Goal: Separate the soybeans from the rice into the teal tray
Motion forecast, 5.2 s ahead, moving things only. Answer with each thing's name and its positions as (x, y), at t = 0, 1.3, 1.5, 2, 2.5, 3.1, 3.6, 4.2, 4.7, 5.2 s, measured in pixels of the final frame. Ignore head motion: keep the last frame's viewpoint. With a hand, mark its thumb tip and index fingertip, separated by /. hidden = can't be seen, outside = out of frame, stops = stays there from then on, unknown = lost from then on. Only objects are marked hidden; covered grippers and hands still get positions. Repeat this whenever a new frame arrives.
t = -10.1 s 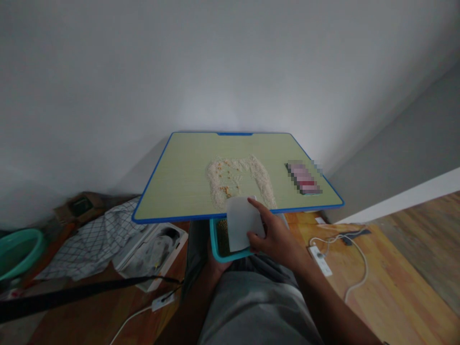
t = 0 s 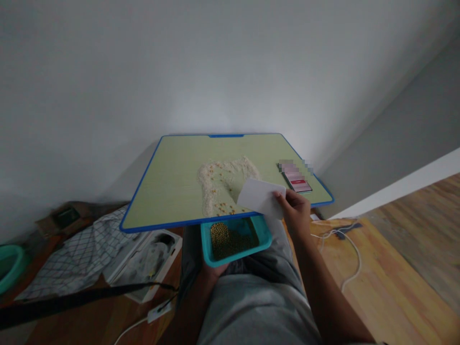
white plastic scraper: (261, 197) (257, 198) (256, 199) (253, 201) (251, 200) (251, 202) (253, 197) (252, 197) (252, 196) (244, 192)
right hand: (275, 192)/(272, 195) (271, 193)/(268, 197) (270, 193)/(267, 197) (267, 195)/(265, 199) (266, 195)/(263, 199) (265, 198)/(263, 201) (267, 195)/(265, 198) (266, 196)/(263, 198) (266, 195)/(264, 197) (259, 189)/(257, 194)

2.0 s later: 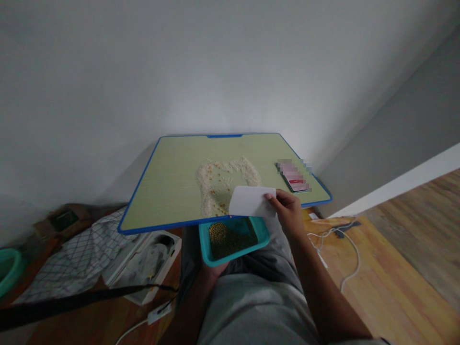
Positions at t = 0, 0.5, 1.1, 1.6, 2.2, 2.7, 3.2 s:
white plastic scraper: (252, 201) (250, 200) (249, 202) (251, 197) (250, 197) (250, 196) (243, 192)
right hand: (265, 195)/(263, 199) (264, 195)/(262, 198) (263, 197)/(261, 200) (265, 195)/(263, 197) (264, 195)/(261, 198) (264, 194)/(262, 197) (257, 189)/(255, 194)

